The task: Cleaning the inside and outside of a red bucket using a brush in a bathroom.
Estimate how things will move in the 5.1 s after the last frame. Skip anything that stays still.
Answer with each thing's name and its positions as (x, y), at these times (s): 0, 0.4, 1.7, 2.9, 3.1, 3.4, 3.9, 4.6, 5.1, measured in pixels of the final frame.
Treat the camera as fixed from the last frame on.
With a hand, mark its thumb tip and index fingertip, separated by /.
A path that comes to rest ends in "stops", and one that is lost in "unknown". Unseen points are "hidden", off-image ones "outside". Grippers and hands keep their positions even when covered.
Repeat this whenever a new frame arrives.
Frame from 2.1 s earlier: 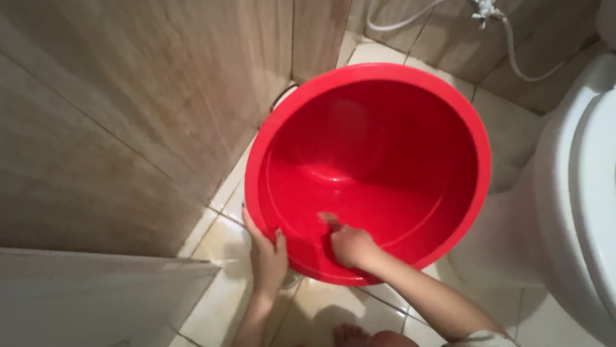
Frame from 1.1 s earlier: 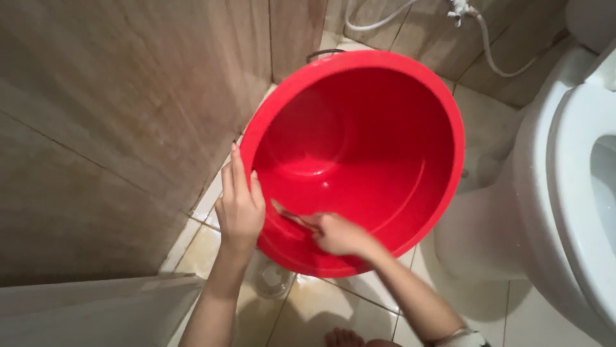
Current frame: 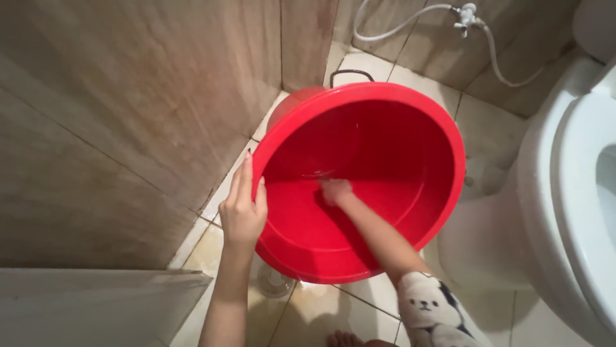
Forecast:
red plastic bucket: (356, 181) (360, 183) (357, 169) (369, 187) (370, 185) (368, 178) (370, 172) (374, 185) (353, 182)
wooden-handled brush: (323, 183) (342, 186) (361, 230) (302, 191) (355, 171) (303, 181) (308, 177) (306, 231) (366, 214)
left hand: (260, 180)/(247, 153) (267, 181)/(258, 153) (288, 206)/(238, 184) (285, 182)/(290, 146) (281, 183)/(283, 147) (280, 179)/(282, 144) (286, 181)/(288, 145) (291, 183)/(303, 147) (280, 218)/(234, 198)
right hand: (324, 191)/(315, 181) (339, 204)/(341, 203) (373, 247)/(365, 226) (311, 196)/(304, 188) (349, 189)/(347, 191) (307, 187)/(302, 182) (338, 183)/(340, 184) (328, 253)/(312, 230) (380, 235)/(374, 215)

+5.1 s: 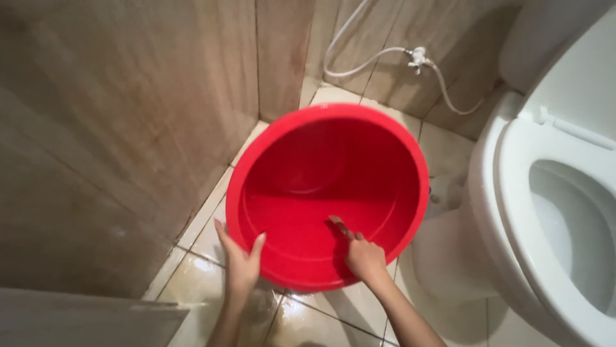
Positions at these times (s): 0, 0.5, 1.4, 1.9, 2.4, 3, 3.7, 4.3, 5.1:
red plastic bucket: (327, 196) (339, 192) (347, 197) (349, 197) (326, 175) (341, 181) (349, 198) (341, 191) (332, 190)
wooden-handled brush: (343, 227) (342, 232) (304, 239) (307, 224) (317, 188) (336, 165) (288, 199) (336, 244) (328, 237)
left hand: (259, 233)/(214, 215) (266, 170)/(265, 140) (260, 211)/(245, 195) (261, 195)/(247, 188) (240, 197)/(225, 195) (255, 196)/(240, 191) (269, 202)/(254, 193) (277, 161)/(260, 143) (266, 196)/(258, 168)
right hand: (356, 247)/(350, 228) (346, 247)/(345, 241) (319, 245)/(318, 242) (317, 234)/(318, 229) (293, 199)/(292, 201) (289, 190)/(284, 185) (285, 198)/(281, 200) (344, 262)/(342, 254) (343, 252)/(346, 255)

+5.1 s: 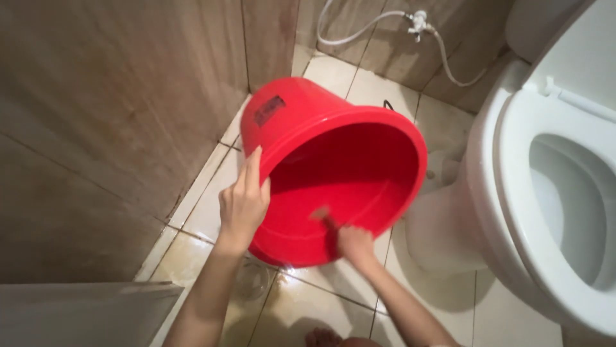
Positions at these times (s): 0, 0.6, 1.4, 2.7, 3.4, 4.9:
red plastic bucket: (333, 171) (332, 154) (326, 149) (327, 154) (323, 129) (301, 139)
wooden-handled brush: (327, 221) (289, 205) (322, 138) (341, 210) (330, 174) (301, 116)
left hand: (265, 177)/(256, 148) (263, 139)/(247, 109) (253, 151)/(239, 112) (248, 146)/(233, 100) (268, 191)/(253, 183) (218, 128)/(208, 102)
right hand: (342, 235)/(345, 238) (306, 207)/(297, 206) (282, 168)/(284, 167) (357, 224)/(357, 223) (342, 203)/(341, 187) (300, 144)/(300, 146)

